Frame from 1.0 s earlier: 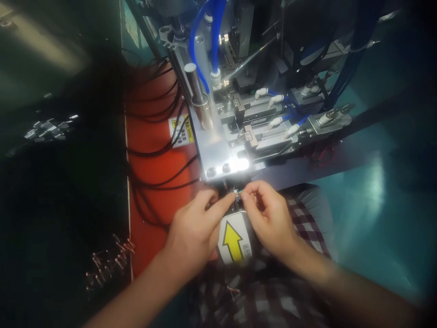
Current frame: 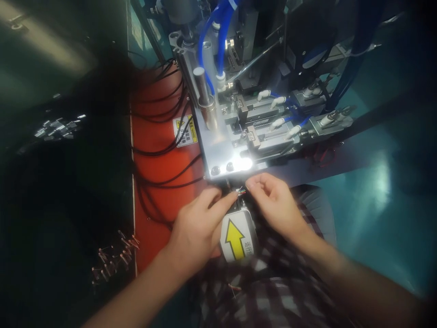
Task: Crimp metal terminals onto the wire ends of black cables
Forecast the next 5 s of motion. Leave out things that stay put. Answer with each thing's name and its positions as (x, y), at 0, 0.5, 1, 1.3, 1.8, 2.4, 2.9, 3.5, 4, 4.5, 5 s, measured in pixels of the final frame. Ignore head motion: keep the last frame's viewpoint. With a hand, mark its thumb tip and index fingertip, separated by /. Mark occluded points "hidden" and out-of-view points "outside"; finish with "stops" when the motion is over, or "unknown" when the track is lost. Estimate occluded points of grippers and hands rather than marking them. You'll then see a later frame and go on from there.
left hand: (221, 209)/(233, 196) (223, 209)/(233, 195) (222, 211)/(236, 192) (221, 209)/(236, 193) (222, 207)/(231, 196) (212, 205)/(226, 198) (210, 205)/(223, 202) (209, 206)/(223, 200) (211, 205)/(222, 202) stops
right hand: (247, 184)/(247, 192) (243, 186)/(243, 192) (242, 184)/(243, 193) (245, 181)/(247, 195) (242, 185)/(250, 201) (240, 186)/(244, 196) (244, 183)/(253, 201) (245, 187)/(249, 200) stops

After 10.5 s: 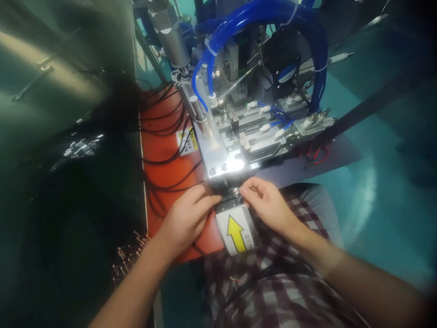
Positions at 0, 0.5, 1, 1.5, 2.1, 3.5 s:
black cable: (163, 218) (162, 222) (189, 208) (190, 209) (189, 210) (190, 217)
left hand: (210, 204)/(221, 200) (208, 204)/(218, 200) (179, 214)/(188, 211) (177, 228)/(191, 206) (178, 227)/(190, 207) (180, 231)/(191, 214)
right hand: (240, 189)/(246, 199) (239, 187)/(244, 196) (240, 187)/(245, 196) (239, 188)/(245, 196) (240, 185)/(245, 197) (293, 266)/(300, 268)

